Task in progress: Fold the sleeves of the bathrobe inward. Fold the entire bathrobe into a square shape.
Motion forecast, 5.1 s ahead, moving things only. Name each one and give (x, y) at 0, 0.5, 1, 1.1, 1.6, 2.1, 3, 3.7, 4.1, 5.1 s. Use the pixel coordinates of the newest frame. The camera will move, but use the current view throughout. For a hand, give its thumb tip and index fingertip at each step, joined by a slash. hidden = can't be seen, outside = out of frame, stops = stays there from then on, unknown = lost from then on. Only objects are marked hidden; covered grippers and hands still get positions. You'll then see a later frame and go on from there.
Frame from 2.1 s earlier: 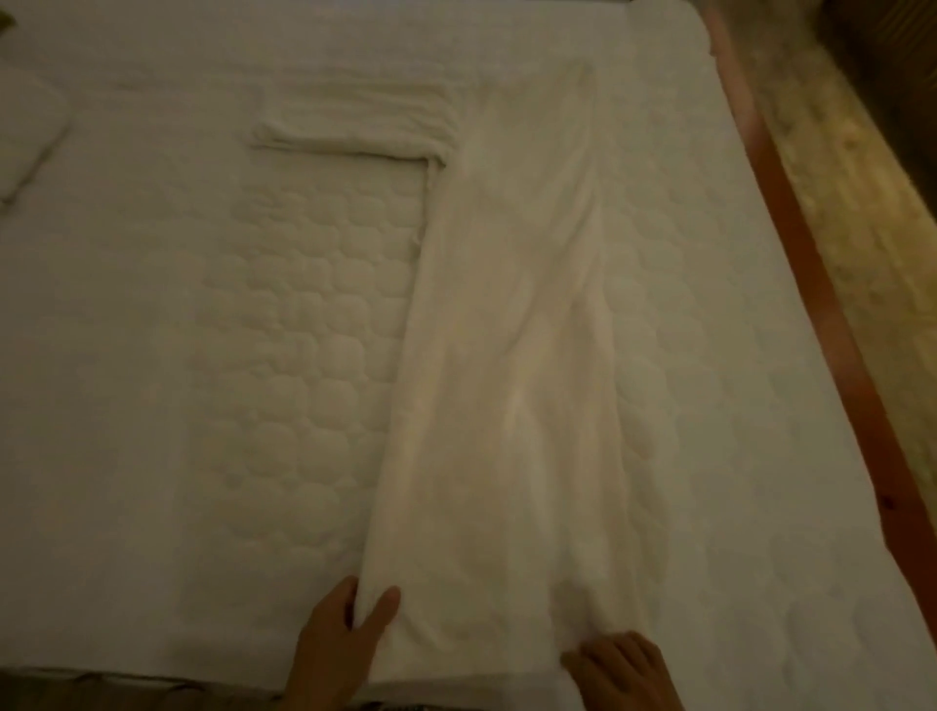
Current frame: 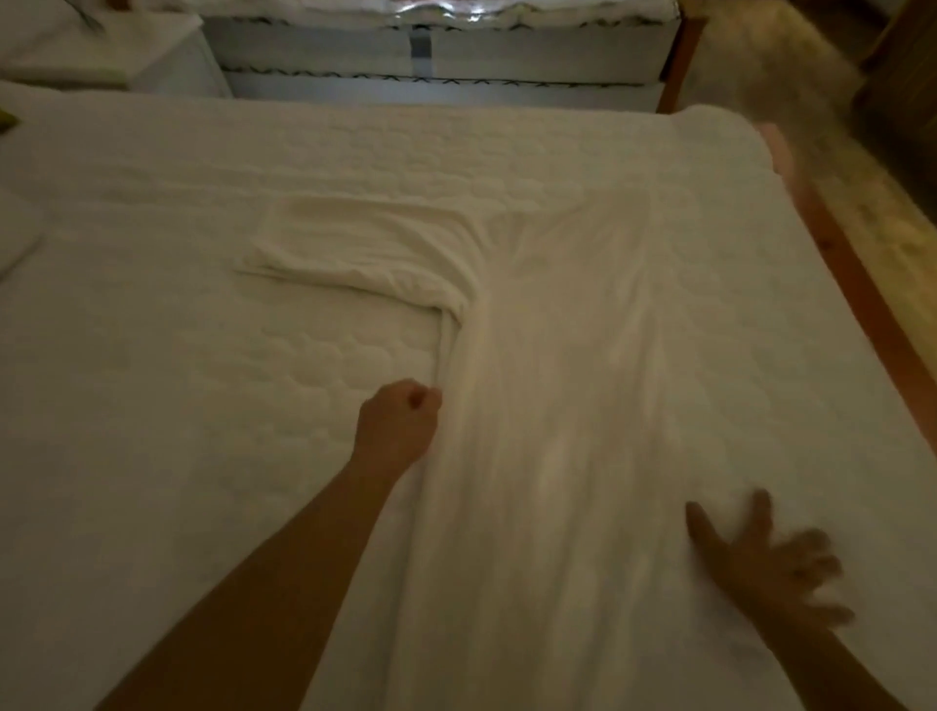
white bathrobe: (542, 440) (550, 386) (552, 412) (550, 424) (551, 516) outside (579, 492) (557, 421) (542, 389) (497, 296)
left hand: (434, 393)/(432, 414) (451, 280)/(443, 298) (458, 336)/(447, 352) (439, 360)/(428, 364) outside outside (443, 540)/(377, 526) (456, 571)/(418, 512) (492, 516)/(475, 467) (281, 253)/(284, 258)

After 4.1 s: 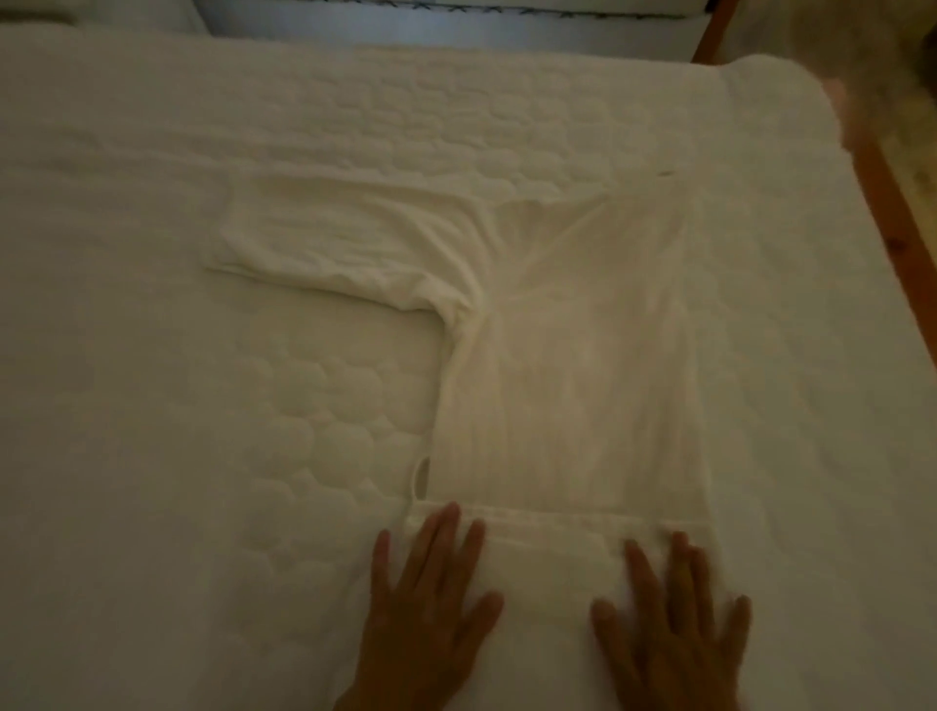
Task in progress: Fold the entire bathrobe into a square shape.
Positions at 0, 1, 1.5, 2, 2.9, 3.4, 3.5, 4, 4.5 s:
white bathrobe: (556, 440) (509, 312) (570, 339) (605, 340) (577, 348) (571, 346) (564, 343) (570, 334) (556, 332)
left hand: (495, 597)/(477, 529) (260, 253)/(265, 256) unknown
right hand: (602, 596)/(629, 545) (436, 347)/(452, 298) (436, 341)/(460, 294) (712, 249)/(697, 283) (645, 300)/(690, 298) (694, 279)/(700, 301) (696, 269)/(701, 293) (596, 229)/(622, 183) (580, 263)/(620, 222)

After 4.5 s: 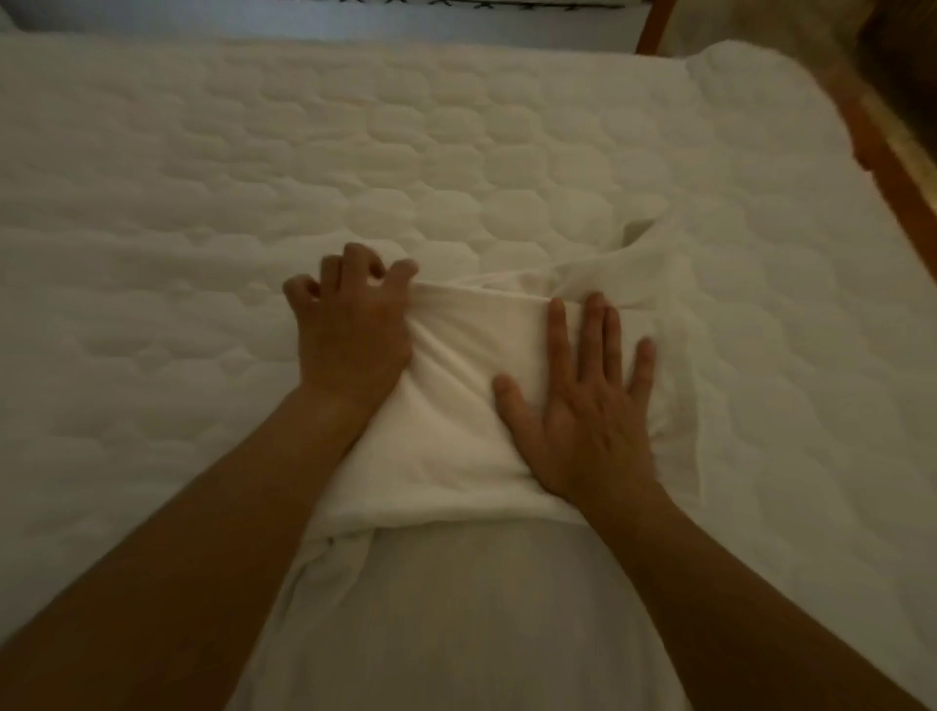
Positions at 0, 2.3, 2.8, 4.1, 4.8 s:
white bathrobe: (476, 498) outside (502, 531) (499, 476) (499, 476)

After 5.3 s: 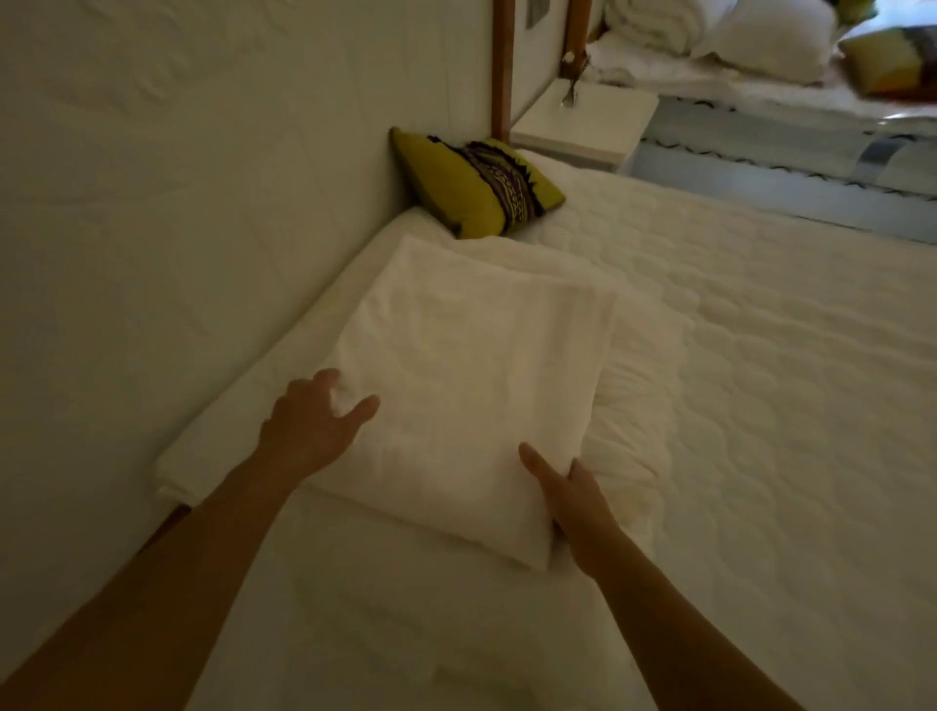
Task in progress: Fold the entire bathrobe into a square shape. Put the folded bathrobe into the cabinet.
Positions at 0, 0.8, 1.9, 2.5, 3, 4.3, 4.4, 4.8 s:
folded white bathrobe: (468, 396) (417, 365) hidden hidden hidden hidden hidden hidden
left hand: (379, 402)/(339, 379) (363, 370)/(361, 356) unknown
right hand: (520, 444)/(544, 450) (493, 440)/(515, 442) unknown

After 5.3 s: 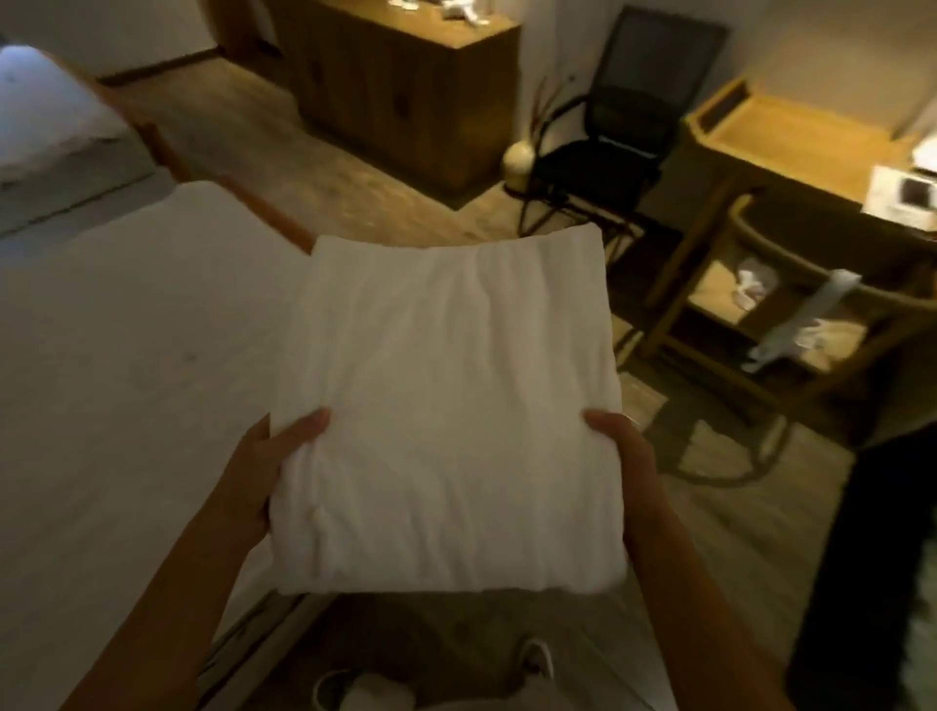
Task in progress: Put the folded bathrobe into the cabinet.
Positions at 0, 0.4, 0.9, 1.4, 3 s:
folded white bathrobe: (451, 418) outside outside outside outside
left hand: (333, 421)/(337, 404) (914, 432)/(823, 410) outside outside outside
right hand: (578, 414)/(572, 408) outside outside outside outside

